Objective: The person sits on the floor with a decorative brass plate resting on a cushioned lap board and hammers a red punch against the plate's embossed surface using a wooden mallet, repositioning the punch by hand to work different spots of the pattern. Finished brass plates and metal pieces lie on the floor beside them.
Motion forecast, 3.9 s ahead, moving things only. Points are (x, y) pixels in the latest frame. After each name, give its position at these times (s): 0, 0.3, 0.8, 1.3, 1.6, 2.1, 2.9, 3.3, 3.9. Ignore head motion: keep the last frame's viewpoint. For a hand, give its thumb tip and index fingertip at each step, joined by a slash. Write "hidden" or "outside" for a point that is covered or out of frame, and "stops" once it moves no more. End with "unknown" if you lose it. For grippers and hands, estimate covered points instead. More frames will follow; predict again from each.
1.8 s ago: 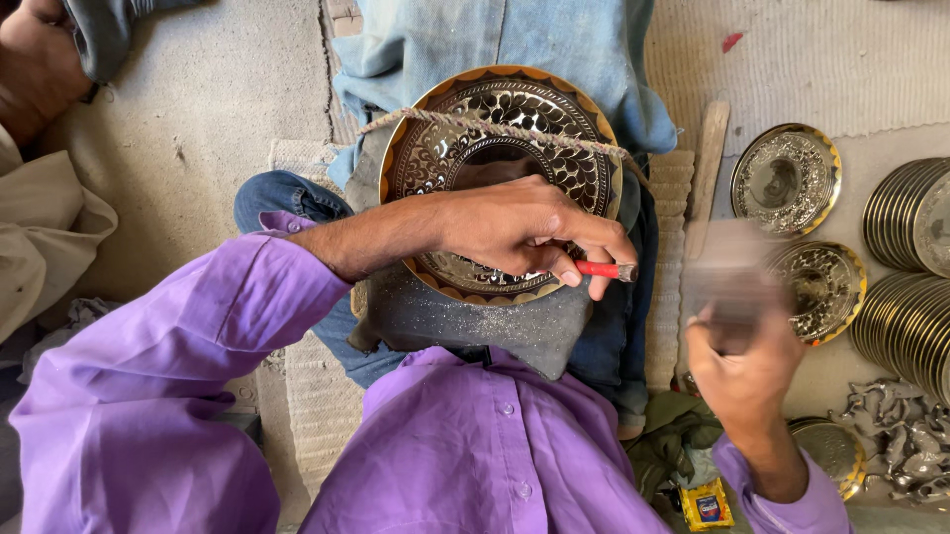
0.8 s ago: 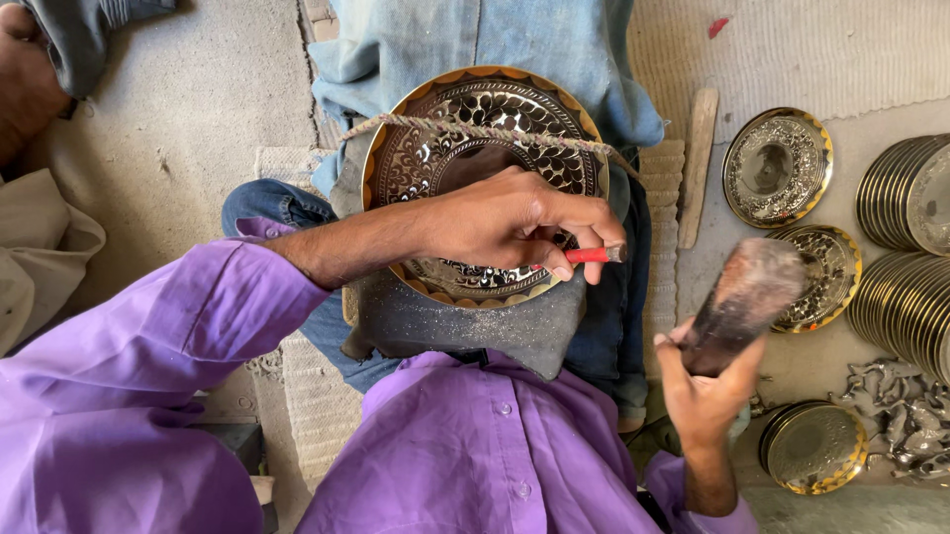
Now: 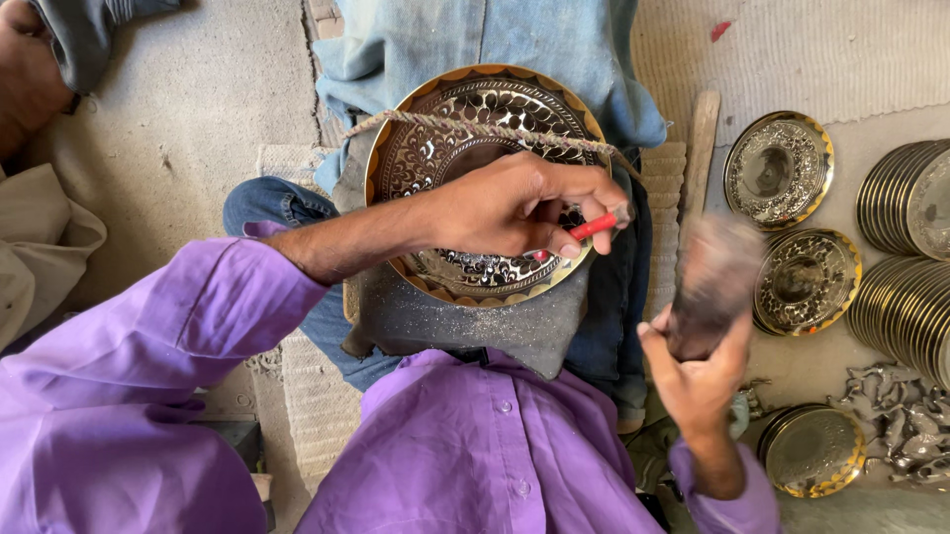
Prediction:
red metal punch: (585, 231) (582, 268) (573, 284) (573, 282) (572, 282) (571, 284) (573, 278) (555, 191) (492, 229)
dark wooden mallet: (710, 289) (679, 308) (788, 449) (709, 341) (676, 317) (698, 324) (797, 383) (712, 331) (672, 171)
left hand: (576, 257)/(624, 215) (559, 290)/(625, 264) (549, 299)/(610, 293) (550, 300)/(612, 293) (549, 299)/(609, 295) (549, 299)/(609, 295) (553, 298)/(617, 280) (546, 216)/(574, 169) (508, 242)/(487, 203)
right hand: (650, 323)/(717, 281) (601, 328)/(658, 301) (679, 374)/(773, 397) (653, 334)/(721, 312) (653, 340)/(722, 319) (659, 337)/(688, 319) (679, 331)/(722, 337) (620, 318)/(644, 323) (648, 251)/(706, 173)

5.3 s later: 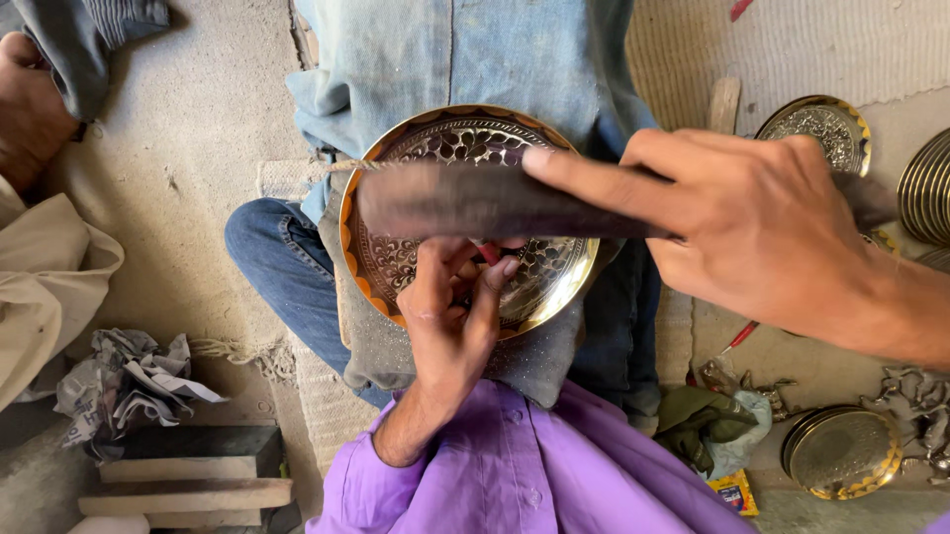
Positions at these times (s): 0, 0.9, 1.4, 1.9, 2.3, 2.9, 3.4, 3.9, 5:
red metal punch: (488, 252) (488, 253) (489, 254) (496, 229) (526, 242) (532, 237) (535, 237) (540, 239) (507, 208)
dark wooden mallet: (549, 202) (536, 145) (555, 195) (556, 184) (574, 190) (651, 149) (604, 196) (668, 147) (617, 168)
left hand: (501, 259)/(479, 235) (502, 263)/(483, 234) (503, 261)/(478, 234) (511, 244)/(487, 220) (525, 260)/(529, 236) (527, 254)/(537, 213) (536, 259)/(544, 221) (536, 256)/(549, 211) (515, 231)/(511, 187)
right hand: (660, 225)/(550, 160) (653, 229)/(582, 93) (669, 208)/(562, 147) (660, 215)/(607, 134) (675, 221)/(646, 149) (676, 242)/(713, 131) (699, 229)/(667, 148) (699, 240)/(731, 130) (685, 222)/(682, 140)

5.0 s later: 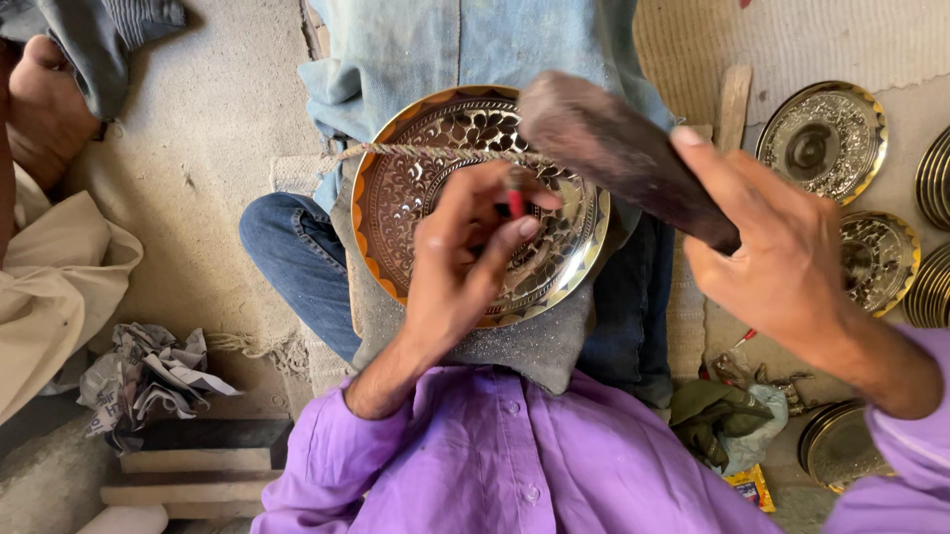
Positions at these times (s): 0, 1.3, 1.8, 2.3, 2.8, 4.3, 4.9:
red metal punch: (515, 202) (532, 234) (536, 235) (540, 237) (541, 239) (543, 243) (547, 249)
dark wooden mallet: (626, 160) (798, 135) (602, 177) (642, 155) (611, 204) (684, 160) (702, 162)
left hand: (524, 225)/(519, 180) (543, 253)/(536, 205) (546, 253)/(540, 206) (546, 256)/(545, 206) (553, 257)/(549, 223) (543, 262)/(550, 216) (545, 268)/(558, 220)
right hand: (696, 214)/(692, 130) (695, 224)/(744, 142) (719, 251)/(656, 150) (717, 243)/(689, 116) (728, 246)/(671, 146) (697, 262)/(711, 166) (699, 264)/(722, 161)

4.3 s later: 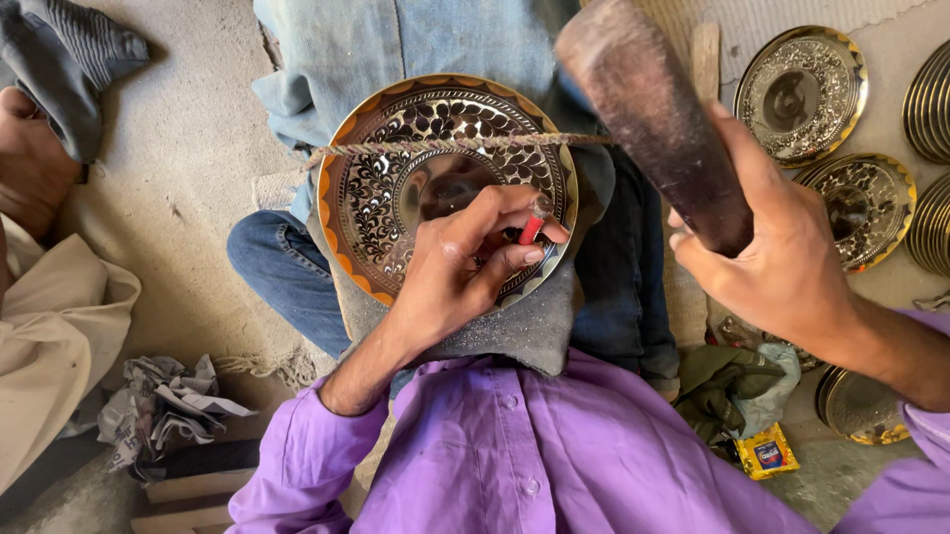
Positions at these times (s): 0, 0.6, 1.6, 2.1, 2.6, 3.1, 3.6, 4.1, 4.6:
dark wooden mallet: (662, 126) (681, 126) (686, 142) (633, 171) (794, 133) (636, 183) (654, 182) (677, 171) (675, 183)
left hand: (534, 248)/(535, 200) (537, 253)/(543, 203) (542, 256)/(554, 205) (528, 241)/(527, 188) (524, 253)/(542, 205) (526, 255)/(546, 204) (535, 260)/(545, 206) (544, 260)/(555, 205) (553, 258)/(570, 204)
right hand: (689, 228)/(689, 129) (691, 230)/(700, 123) (709, 232)/(696, 150) (695, 244)/(680, 150) (692, 236)/(780, 129) (688, 253)/(671, 166) (689, 256)/(694, 155) (706, 248)/(688, 164) (703, 249)/(705, 165)

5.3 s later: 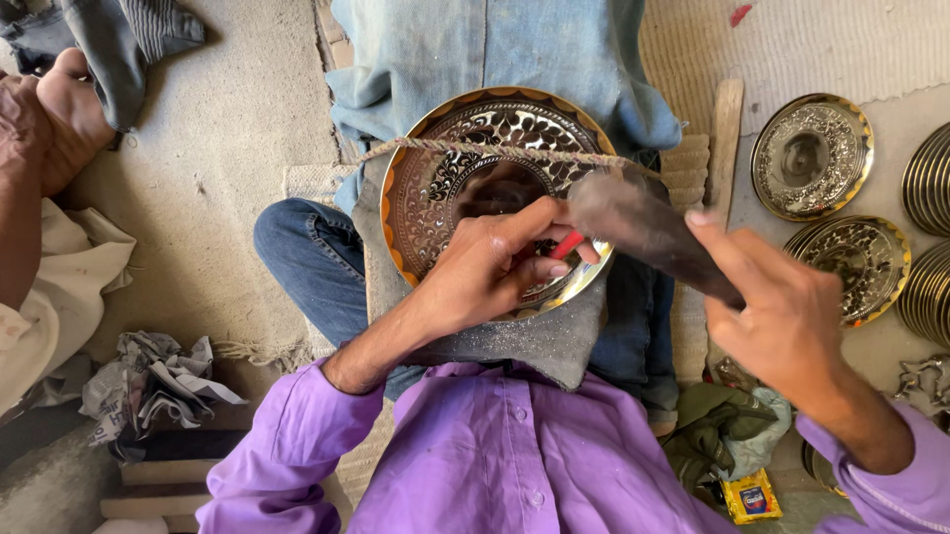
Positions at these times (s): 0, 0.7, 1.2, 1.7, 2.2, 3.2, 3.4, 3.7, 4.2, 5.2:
red metal punch: (566, 245) (564, 226) (594, 274) (594, 285) (595, 284) (595, 288) (595, 286) (595, 286) (602, 229) (588, 239)
dark wooden mallet: (653, 234) (740, 291) (783, 345) (845, 427) (753, 325) (716, 314) (697, 308) (773, 321) (733, 297) (857, 272)
left hand: (564, 271)/(576, 225) (564, 250)/(592, 189) (574, 299)/(633, 275) (577, 308)/(645, 289) (570, 301)/(635, 284) (567, 295)/(641, 294) (570, 297)/(638, 293) (577, 305)/(642, 293) (596, 249)/(642, 214) (579, 265)/(610, 217)
right hand: (702, 290)/(738, 215) (640, 317)/(703, 274) (674, 352)/(746, 325) (725, 367)/(875, 388) (691, 345)/(732, 328) (704, 347)/(742, 318) (706, 345)/(746, 312) (721, 341)/(775, 315) (669, 329)/(749, 284) (744, 279)/(901, 224)

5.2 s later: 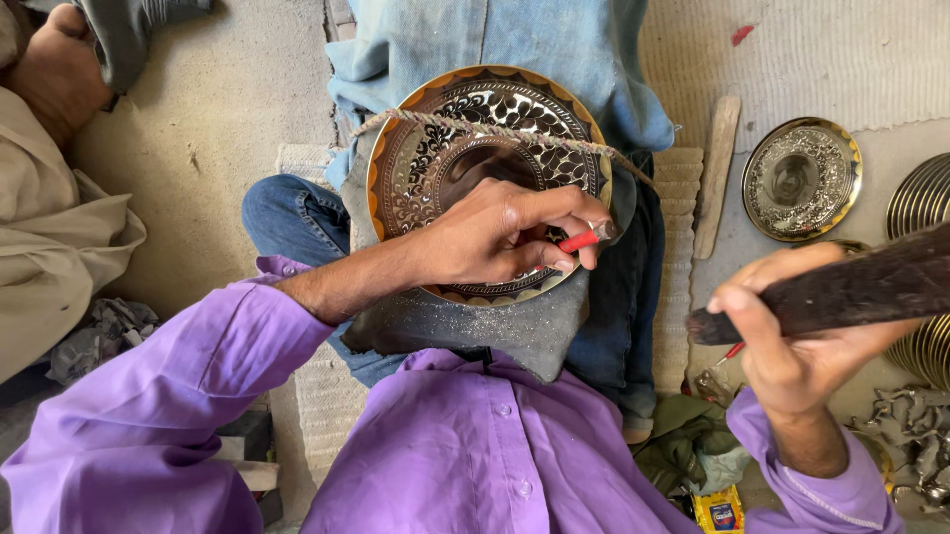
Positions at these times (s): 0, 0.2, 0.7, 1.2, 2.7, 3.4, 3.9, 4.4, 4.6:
red metal punch: (579, 242) (579, 242) (583, 242) (582, 248) (541, 197) (522, 235) (526, 237) stops
dark wooden mallet: (839, 294) (656, 212) (748, 185) (644, 226) (685, 196) (605, 192) (587, 209) (663, 163) (672, 162)
left hand: (568, 267)/(602, 222) (560, 265)/(602, 217) (574, 268)/(613, 219) (571, 275)/(608, 238) (547, 221)/(552, 168) (511, 253)/(535, 213) (521, 261)/(538, 227) (519, 254)/(544, 211) (523, 255)/(541, 211)
right hand: (729, 294)/(884, 249) (694, 285)/(720, 231) (683, 274)/(735, 209) (702, 271)/(701, 217) (663, 273)/(727, 191) (651, 260)/(699, 177) (661, 260)/(645, 178) (662, 261)/(715, 157) (664, 261)/(706, 162)

